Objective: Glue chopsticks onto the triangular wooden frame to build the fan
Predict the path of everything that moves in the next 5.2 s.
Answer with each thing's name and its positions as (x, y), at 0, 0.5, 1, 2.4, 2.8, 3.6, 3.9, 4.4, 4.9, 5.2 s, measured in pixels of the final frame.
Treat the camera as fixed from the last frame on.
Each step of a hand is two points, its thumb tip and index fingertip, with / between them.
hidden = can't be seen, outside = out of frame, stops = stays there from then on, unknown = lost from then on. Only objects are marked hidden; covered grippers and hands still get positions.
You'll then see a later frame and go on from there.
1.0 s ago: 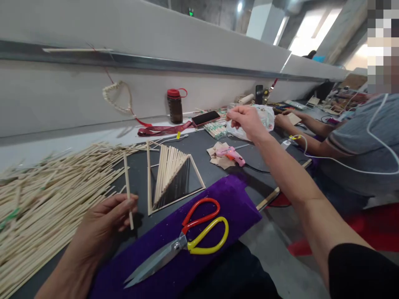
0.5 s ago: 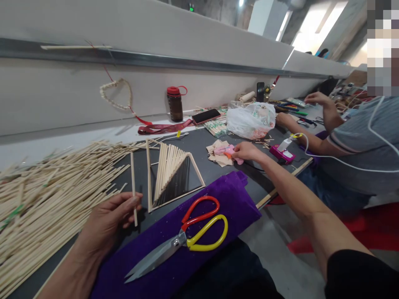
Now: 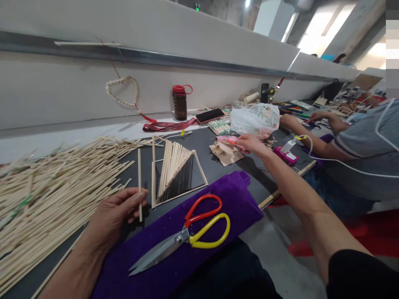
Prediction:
pink hot glue gun: (233, 140) (229, 143) (231, 143) (245, 178) (248, 178) (248, 178) (248, 178) (248, 178) (258, 174) (260, 145)
scissors with red and yellow handles: (188, 233) (188, 233) (188, 233) (188, 233) (195, 236) (228, 143) (223, 144) (228, 148) stops
single wooden chopstick: (140, 185) (226, 170) (223, 160) (222, 161) (222, 163) (222, 165) (222, 164) (231, 171) (198, 215) (149, 210)
left hand: (147, 191)/(147, 194) (219, 184)/(216, 190) (217, 169)/(215, 170) (219, 172)/(216, 171) (218, 171)/(215, 171) (217, 172)/(215, 174) (216, 172)/(215, 174) (230, 176)/(228, 180) (197, 229)/(203, 225) (151, 228)/(157, 229)
right hand: (236, 143)/(236, 146) (235, 147)/(235, 148) (237, 146)/(238, 149) (242, 199)/(237, 198) (214, 224)/(203, 222) (236, 148)/(231, 142) (233, 145)/(227, 142) (253, 170)/(253, 170) (267, 181)/(265, 179) (260, 151)/(254, 150)

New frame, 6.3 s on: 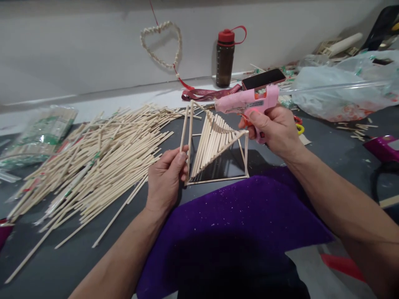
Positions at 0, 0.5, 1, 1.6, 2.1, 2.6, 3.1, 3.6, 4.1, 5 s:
pink hot glue gun: (254, 101) (254, 102) (253, 102) (255, 101) (253, 102) (253, 103) (327, 107) (276, 184) (274, 182) (274, 182)
single wooden chopstick: (183, 139) (185, 138) (184, 139) (185, 139) (185, 139) (185, 139) (179, 137) (175, 133) (202, 145) (189, 141)
left hand: (187, 154)/(189, 149) (187, 155)/(191, 151) (187, 155)/(190, 150) (187, 154)/(190, 149) (187, 155)/(190, 150) (187, 155)/(190, 150) (183, 153)/(185, 147) (180, 149)/(182, 143) (203, 168)/(209, 163) (185, 172)/(189, 165)
right hand: (248, 111)/(244, 125) (247, 113)/(245, 128) (249, 113)/(245, 129) (249, 113)/(245, 128) (249, 114)/(246, 130) (249, 114)/(247, 129) (331, 121)/(318, 129) (282, 190)/(275, 186) (259, 122)/(248, 128) (200, 104)/(202, 107)

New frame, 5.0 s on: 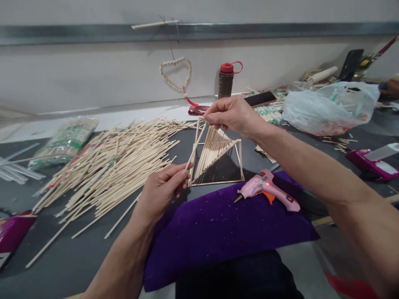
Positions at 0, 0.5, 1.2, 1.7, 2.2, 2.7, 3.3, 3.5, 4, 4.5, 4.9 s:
left hand: (191, 171)/(194, 167) (192, 172)/(191, 176) (191, 172)/(191, 178) (193, 172)/(192, 177) (192, 173)/(193, 178) (192, 173)/(193, 178) (192, 173)/(195, 178) (192, 174)/(196, 179) (190, 179)/(194, 180) (192, 175)/(195, 171) (196, 177)/(198, 169)
right hand: (205, 119)/(206, 122) (211, 114)/(211, 119) (207, 120)/(209, 125) (206, 121)/(210, 127) (206, 121)/(211, 128) (205, 119)/(206, 125) (204, 119)/(206, 124) (205, 125)/(207, 125) stops

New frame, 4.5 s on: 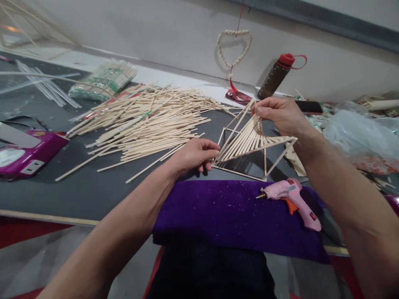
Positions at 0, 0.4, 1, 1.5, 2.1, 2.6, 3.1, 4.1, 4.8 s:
single wooden chopstick: (235, 135) (236, 136) (238, 134) (238, 139) (239, 137) (237, 138) (237, 139) (241, 145) (242, 143)
left hand: (220, 154)/(221, 152) (222, 158)/(225, 152) (223, 159)/(224, 152) (228, 166)/(229, 161) (230, 165)/(228, 162) (230, 165)/(228, 161) (230, 165)/(228, 161) (233, 168)/(233, 168) (236, 166)/(234, 165)
right hand: (254, 110)/(254, 111) (253, 111)/(254, 110) (253, 110)/(252, 106) (252, 111)/(250, 107) (252, 100)/(247, 104) (261, 88)/(259, 99) (260, 101)/(265, 107) (302, 127)/(295, 129) (300, 123)/(294, 127)

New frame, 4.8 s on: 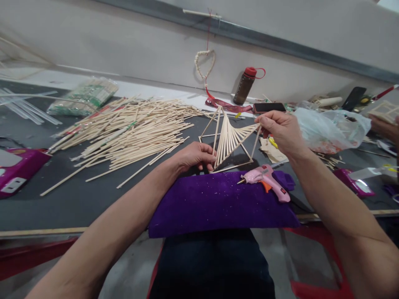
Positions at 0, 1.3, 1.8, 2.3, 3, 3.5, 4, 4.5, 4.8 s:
single wooden chopstick: (220, 140) (220, 134) (226, 133) (226, 136) (224, 134) (224, 130) (226, 134) stops
triangular wooden frame with chopstick fan: (230, 140) (229, 133) (234, 133) (234, 135) (232, 133) (231, 132) (234, 133) stops
left hand: (218, 161)/(216, 160) (225, 155)/(219, 156) (233, 154)/(226, 155) (229, 160)/(227, 155) (227, 154)/(223, 153) (227, 153)/(223, 155) (226, 156)/(226, 155) stops
right hand: (258, 119)/(256, 123) (302, 120)/(298, 131) (310, 157)/(309, 170) (299, 162)/(300, 164) (317, 105)/(314, 112) (354, 100)/(358, 114) (289, 173)/(291, 178) (271, 188)/(277, 190) (276, 187)/(277, 187)

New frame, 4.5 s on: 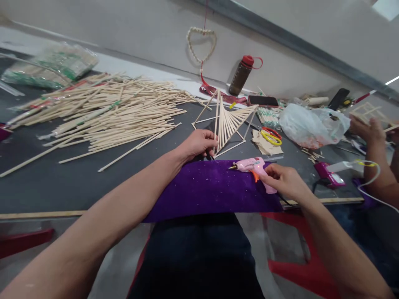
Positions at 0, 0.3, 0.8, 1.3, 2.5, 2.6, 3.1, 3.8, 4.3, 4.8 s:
pink hot glue gun: (256, 166) (259, 167) (253, 162) (247, 162) (246, 164) (245, 164) (246, 162) (246, 163) (261, 168) (270, 152)
right hand: (260, 177)/(265, 180) (265, 176)/(265, 176) (249, 178)/(246, 172) (246, 177)/(243, 173) (243, 176)/(244, 175) (242, 177)/(243, 173) (244, 176)/(244, 173) (243, 176)/(243, 172) (261, 178)/(263, 158) (269, 163)/(275, 145)

